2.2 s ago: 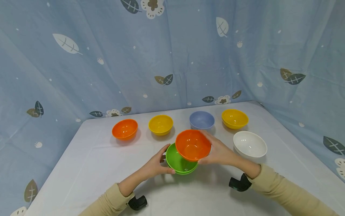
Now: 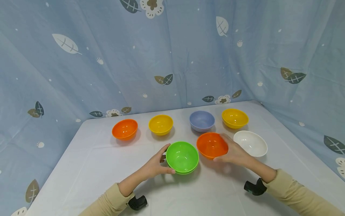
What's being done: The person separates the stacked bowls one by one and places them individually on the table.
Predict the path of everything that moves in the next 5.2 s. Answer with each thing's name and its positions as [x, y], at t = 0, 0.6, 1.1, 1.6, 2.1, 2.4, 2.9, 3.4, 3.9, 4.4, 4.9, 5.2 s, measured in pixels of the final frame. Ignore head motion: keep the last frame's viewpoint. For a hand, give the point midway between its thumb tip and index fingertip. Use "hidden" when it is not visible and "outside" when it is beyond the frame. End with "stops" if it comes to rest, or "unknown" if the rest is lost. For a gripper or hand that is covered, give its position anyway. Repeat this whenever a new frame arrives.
green plastic bowl: [182, 157] [182, 157] [182, 157] [182, 157] [182, 157] [182, 157] [181, 157] [177, 157] [175, 157] [173, 157] [169, 151] [165, 149]
green plastic bowl: [182, 163] [182, 163] [182, 163] [182, 163] [182, 163] [182, 163] [181, 163] [178, 163] [176, 163] [174, 163] [176, 163] [176, 161]
right hand: [215, 147] [213, 149] [215, 151] [213, 149] [198, 154] [191, 157] [188, 158] [183, 159] stops

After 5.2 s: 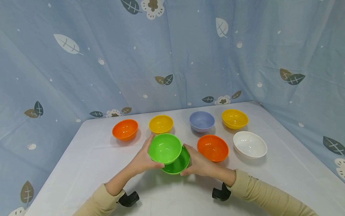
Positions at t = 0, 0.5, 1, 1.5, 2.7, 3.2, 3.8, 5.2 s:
green plastic bowl: [165, 149] [151, 143] [139, 146] [130, 148] [123, 155] [121, 156] stops
left hand: [157, 149] [143, 144] [131, 147] [121, 148] [114, 156] [112, 158] [111, 160] [143, 150]

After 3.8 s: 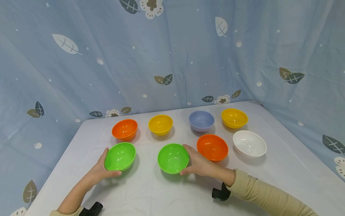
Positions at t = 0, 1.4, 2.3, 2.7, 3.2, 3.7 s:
left hand: [110, 161] [143, 150] [166, 161] [167, 160] [164, 159] unknown

